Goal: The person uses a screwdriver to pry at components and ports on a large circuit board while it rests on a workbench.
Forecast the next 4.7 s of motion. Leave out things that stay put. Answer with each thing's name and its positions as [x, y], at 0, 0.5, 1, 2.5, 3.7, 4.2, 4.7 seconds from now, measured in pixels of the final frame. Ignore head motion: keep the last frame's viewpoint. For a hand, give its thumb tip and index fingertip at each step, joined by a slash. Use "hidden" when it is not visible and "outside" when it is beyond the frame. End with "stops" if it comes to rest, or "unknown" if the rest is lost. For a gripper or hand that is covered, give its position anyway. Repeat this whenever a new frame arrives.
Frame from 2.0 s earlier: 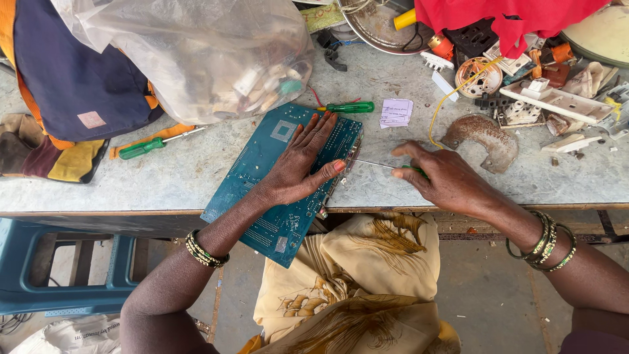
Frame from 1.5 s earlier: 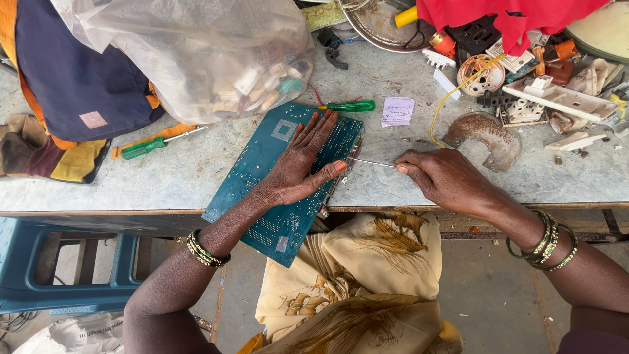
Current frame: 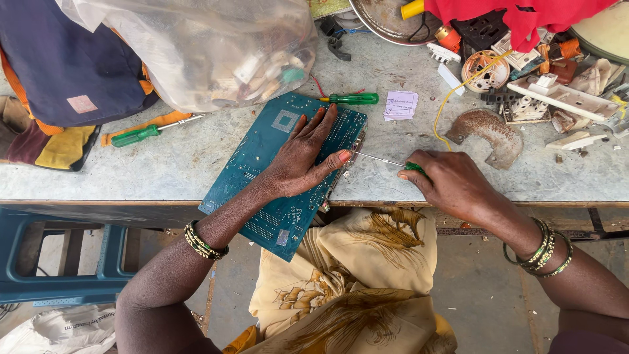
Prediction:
green-handled screwdriver: [403, 165] [404, 166] [403, 164] [406, 162] [370, 134] [374, 131] [374, 136]
right hand: [403, 175]/[410, 164] [406, 174]/[408, 161] [404, 170]/[409, 165] [407, 167]/[410, 159] [362, 157]/[363, 151] [365, 155]/[374, 159] [367, 160]/[370, 160]

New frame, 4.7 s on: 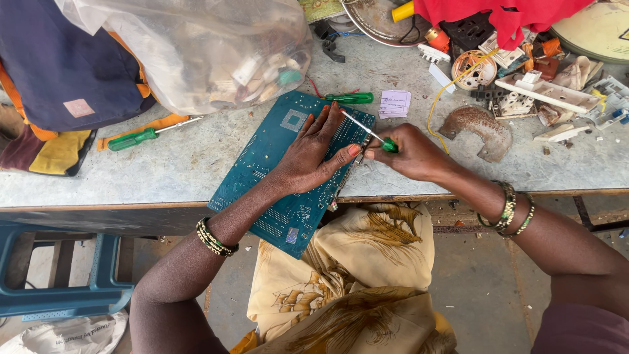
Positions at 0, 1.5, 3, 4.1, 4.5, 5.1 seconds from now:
green-handled screwdriver: [374, 134] [417, 124] [409, 102] [400, 176] stops
left hand: [355, 153]/[333, 103] [352, 151]/[339, 109] [355, 174]/[346, 109] [337, 184]/[352, 130] stops
right hand: [367, 157]/[369, 157] [422, 138]/[421, 128] [416, 126]/[417, 105] [405, 189]/[395, 169] [401, 188]/[392, 168] [395, 183]/[397, 173]

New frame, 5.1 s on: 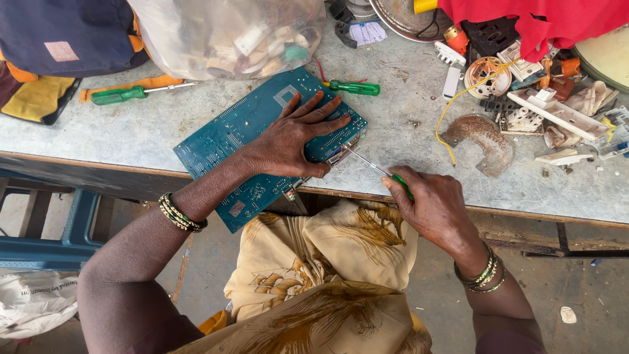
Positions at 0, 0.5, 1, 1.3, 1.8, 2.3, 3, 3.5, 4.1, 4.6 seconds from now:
green-handled screwdriver: [387, 174] [387, 179] [389, 162] [388, 165] [391, 159] [393, 157] [388, 163] [390, 161] stops
left hand: [326, 176]/[349, 119] [338, 150]/[347, 119] [341, 144]/[346, 111] [342, 142]/[345, 113] [342, 139]/[345, 110] stops
right hand: [385, 182]/[390, 171] [384, 187]/[400, 185] [389, 170]/[402, 167] [383, 169]/[398, 167] [388, 168]/[396, 158] [393, 166]/[407, 161] [390, 172]/[388, 162] [389, 171]/[404, 166] [387, 165]/[401, 159] [393, 163]/[403, 157]

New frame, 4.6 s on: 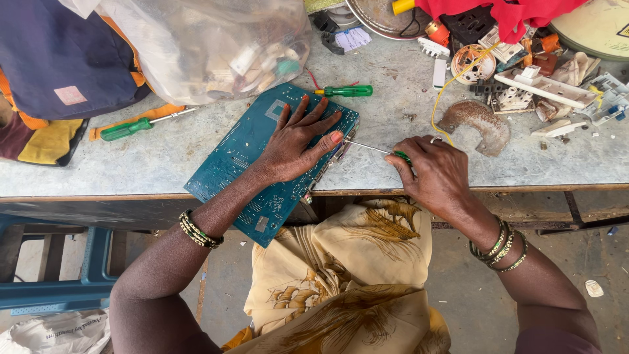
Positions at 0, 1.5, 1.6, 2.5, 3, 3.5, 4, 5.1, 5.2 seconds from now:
teal circuit board: [272, 163] [273, 164] [273, 165] [275, 164] [275, 165] [285, 156] stops
green-handled screwdriver: [388, 152] [391, 161] [392, 160] [391, 162] [392, 158] [396, 134] [402, 124] [420, 117] [431, 111]
small metal port shield: hidden hidden hidden hidden hidden hidden [358, 115] [373, 108] [386, 109]
left hand: [337, 140]/[337, 116] [338, 138]/[321, 87] [338, 137]/[320, 87] [340, 138]/[321, 88] [347, 157]/[325, 92] [345, 148]/[328, 76] stops
right hand: [389, 159]/[398, 152] [391, 168]/[399, 158] [391, 169]/[398, 156] [391, 173]/[397, 159] [393, 169]/[397, 158] [395, 149]/[405, 134] [405, 137]/[411, 112] [423, 119]/[436, 107] [438, 120]/[449, 107]

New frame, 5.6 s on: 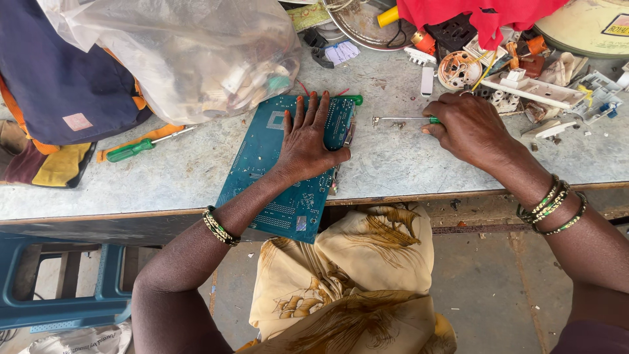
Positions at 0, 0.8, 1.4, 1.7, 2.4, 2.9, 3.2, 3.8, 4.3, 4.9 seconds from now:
green-handled screwdriver: [419, 119] [440, 114] [444, 124] [446, 123] [455, 140] [473, 113] [479, 112] [421, 133] [401, 150] [358, 119]
small metal port shield: [376, 121] [384, 105] [376, 114] [385, 118] [408, 128] [398, 122] [393, 119] [381, 112] stops
left hand: [346, 157]/[324, 93] [389, 116]/[391, 111] [380, 129]/[376, 117] [380, 124]/[378, 107] [404, 133]/[405, 131] [384, 116]/[384, 114] [396, 107]/[393, 96] outside [355, 173]/[347, 112] [345, 170]/[331, 104]
right hand: [426, 131]/[429, 115] [443, 134]/[440, 121] [445, 139]/[448, 131] [447, 136]/[460, 125] [462, 138]/[460, 156] [480, 122]/[481, 124] [489, 124]/[489, 120] [423, 144]/[429, 139] [402, 159]/[409, 145] [363, 135]/[370, 136]

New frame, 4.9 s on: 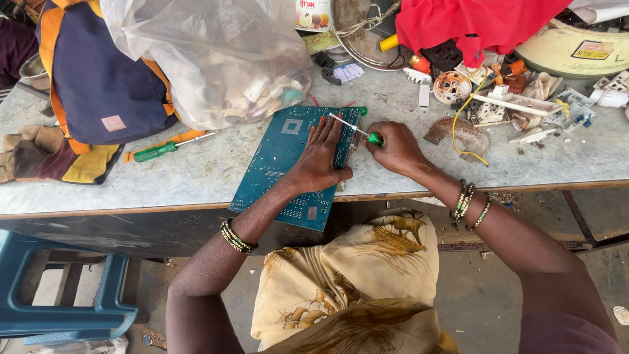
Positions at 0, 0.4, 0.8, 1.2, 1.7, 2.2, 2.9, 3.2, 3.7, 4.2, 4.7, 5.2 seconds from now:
teal circuit board: [295, 166] [295, 166] [296, 166] [293, 169] [289, 159] [272, 143] [284, 164] stops
green-handled screwdriver: [360, 131] [359, 131] [359, 129] [408, 97] [487, 27] [399, 113] [410, 104] [401, 136] [387, 154] [381, 163] [377, 163] [374, 166]
small metal port shield: hidden [355, 145] [357, 144] [381, 115] [427, 70] [411, 106] [400, 131] stops
left hand: [347, 175]/[336, 116] [348, 174]/[337, 114] [349, 175]/[339, 116] [344, 176]/[341, 109] [323, 167]/[321, 81] [285, 136]/[262, 37] [332, 174]/[332, 95] [329, 178]/[329, 107] [328, 182]/[335, 119] [327, 180]/[337, 129] stops
right hand: [364, 145]/[370, 147] [354, 154]/[361, 138] [356, 152]/[361, 141] [381, 117]/[387, 112] [437, 75]/[438, 30] [408, 141]/[404, 111] [404, 121]/[414, 109] [404, 142]/[398, 136] [392, 164]/[384, 153] [386, 173]/[381, 161] [385, 172]/[378, 160] [380, 171]/[374, 159]

